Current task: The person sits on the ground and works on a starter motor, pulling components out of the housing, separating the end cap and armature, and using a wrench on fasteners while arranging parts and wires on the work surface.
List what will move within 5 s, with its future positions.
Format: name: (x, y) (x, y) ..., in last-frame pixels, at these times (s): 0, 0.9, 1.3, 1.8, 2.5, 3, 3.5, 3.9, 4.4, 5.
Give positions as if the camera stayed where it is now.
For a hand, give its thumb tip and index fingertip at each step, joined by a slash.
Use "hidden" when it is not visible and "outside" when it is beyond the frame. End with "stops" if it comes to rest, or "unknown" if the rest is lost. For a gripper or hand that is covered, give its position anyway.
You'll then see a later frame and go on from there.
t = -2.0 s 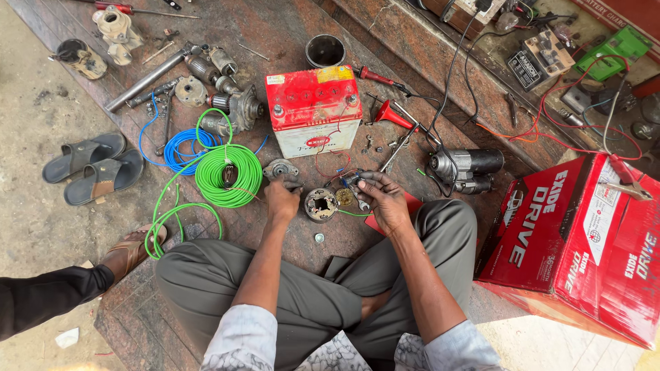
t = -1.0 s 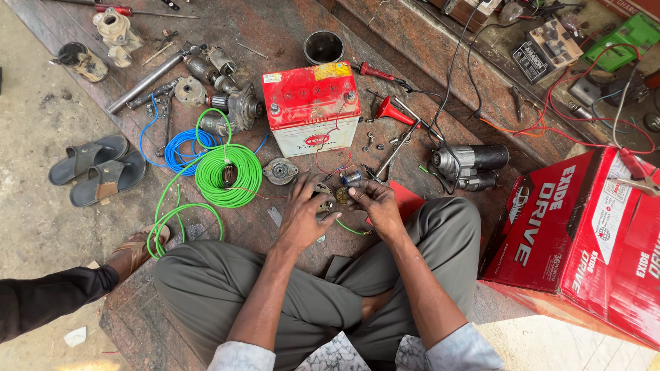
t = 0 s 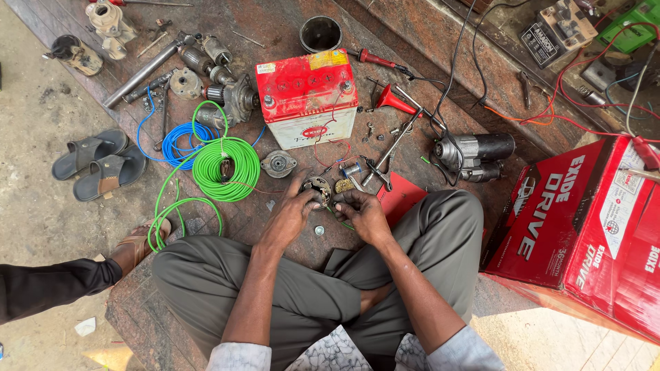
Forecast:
left hand: (313, 208)/(316, 195) (317, 211)/(311, 194) (318, 206)/(314, 193) (323, 194)/(320, 185) (336, 212)/(310, 168) (328, 209)/(307, 169) (325, 210)/(306, 168) (322, 208)/(307, 167) (324, 211)/(315, 183) (313, 214)/(318, 185)
right hand: (337, 206)/(335, 199) (338, 210)/(337, 203) (330, 211)/(330, 205) (330, 206)/(329, 194) (333, 198)/(329, 186) (331, 205)/(326, 193) (330, 203)/(324, 192) (331, 209)/(324, 192) (332, 200)/(330, 192) (342, 209)/(332, 196)

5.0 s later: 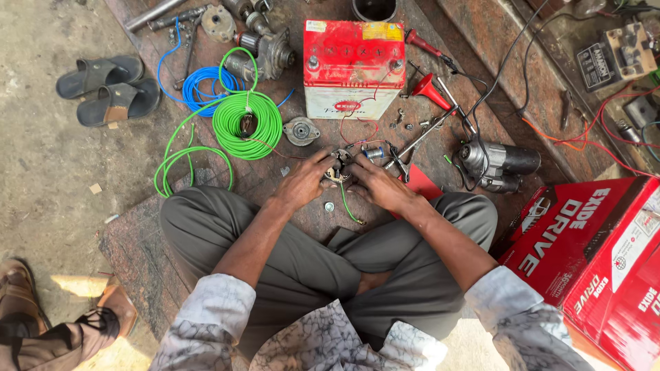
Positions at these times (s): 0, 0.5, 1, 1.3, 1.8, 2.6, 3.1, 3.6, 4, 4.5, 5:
left hand: (323, 188)/(335, 160) (324, 189)/(335, 168) (318, 189)/(332, 167) (325, 191)/(329, 165) (331, 188)/(330, 162) (328, 188)/(320, 138) (321, 160)/(323, 152) (327, 166)/(330, 152) (325, 177)/(330, 155) (324, 178)/(331, 157) (325, 172)/(333, 154)
right hand: (354, 189)/(347, 173) (357, 187)/(344, 176) (363, 180)/(365, 160) (365, 179)/(368, 165) (368, 175)/(371, 165) (346, 190)/(353, 154) (354, 174)/(350, 154) (348, 171)/(345, 155) (358, 174)/(353, 155) (359, 165)/(353, 147) unknown

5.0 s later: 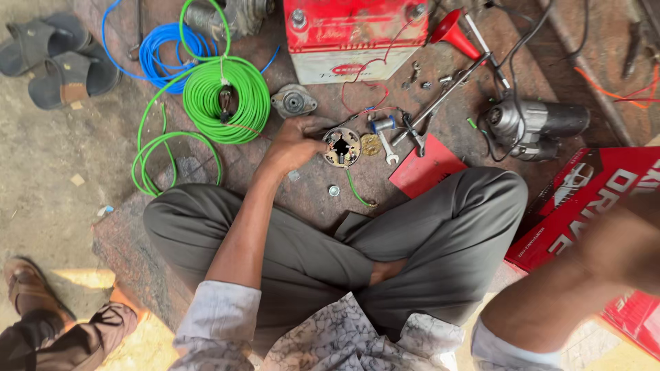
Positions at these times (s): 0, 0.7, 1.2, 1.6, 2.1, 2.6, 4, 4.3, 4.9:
left hand: (327, 149)/(335, 126) (341, 167)/(331, 108) (338, 167)/(341, 99) (342, 176)/(336, 111) (350, 181)/(329, 112) (342, 178)/(337, 116) (326, 175)/(312, 135) (325, 175)/(323, 140) (326, 183)/(324, 144)

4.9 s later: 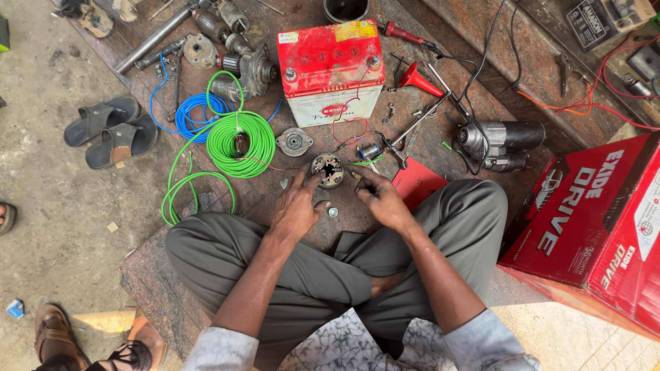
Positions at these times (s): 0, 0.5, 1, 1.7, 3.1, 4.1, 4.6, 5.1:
left hand: (325, 206)/(321, 172) (325, 201)/(319, 172) (323, 201)/(319, 172) (322, 201)/(318, 173) (308, 191)/(305, 167) (348, 191)/(322, 156) (341, 183)/(329, 160) (344, 203)/(332, 154)
right hand: (359, 195)/(349, 167) (364, 181)/(364, 167) (365, 179)/(364, 174) (365, 173)/(363, 175) (349, 198)/(337, 175) (367, 179)/(353, 169) (364, 179)/(349, 164) (370, 193)/(353, 180)

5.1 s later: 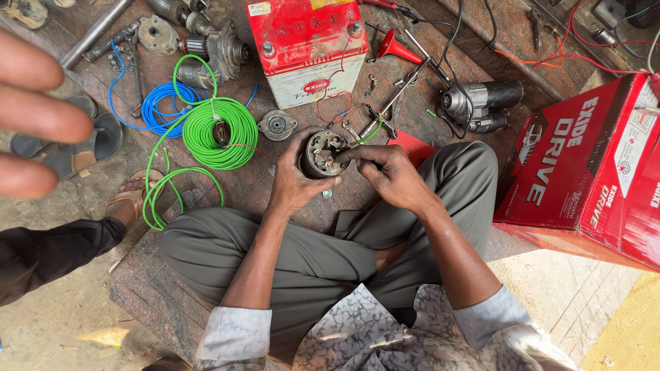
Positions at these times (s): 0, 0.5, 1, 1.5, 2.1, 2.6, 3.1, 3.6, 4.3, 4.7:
starter motor housing with brush plate and green lead: (325, 155) (320, 152) (318, 152) (316, 152) (313, 152) (314, 153) (304, 148) stops
left hand: (340, 180)/(321, 131) (336, 176)/(315, 125) (335, 173)/(314, 126) (336, 172)/(311, 126) (334, 172)/(309, 127) (333, 171)/(309, 128) (324, 160)/(292, 125) stops
right hand: (365, 166)/(347, 155) (356, 166)/(350, 162) (317, 197)/(321, 177) (328, 199)/(330, 172) (316, 207)/(324, 173) (316, 210)/(322, 175) (319, 205)/(317, 160) stops

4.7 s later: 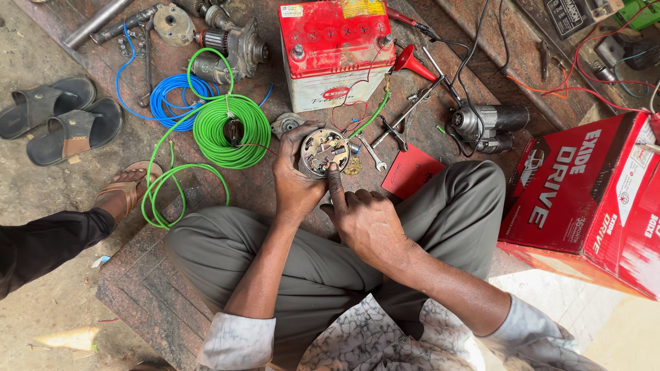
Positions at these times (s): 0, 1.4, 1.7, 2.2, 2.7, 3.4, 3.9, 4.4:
starter motor housing with brush plate and green lead: (324, 154) (326, 153) (323, 153) (319, 156) (322, 152) (327, 167) stops
small black motor component: hidden hidden hidden hidden hidden (362, 177) (349, 183) (351, 193)
left hand: (339, 168)/(314, 128) (338, 167)/(316, 133) (335, 162)/(312, 134) (335, 169)/(303, 132) (334, 166)/(306, 130) (340, 188)/(321, 150) (355, 189)/(350, 170) (353, 202)/(350, 187)
right hand: (330, 211)/(335, 167) (360, 200)/(343, 173) (355, 203)/(338, 173) (339, 218)/(331, 179) (346, 223)/(343, 183) (373, 180)/(363, 168) (366, 184)/(354, 169) (357, 187)/(354, 184)

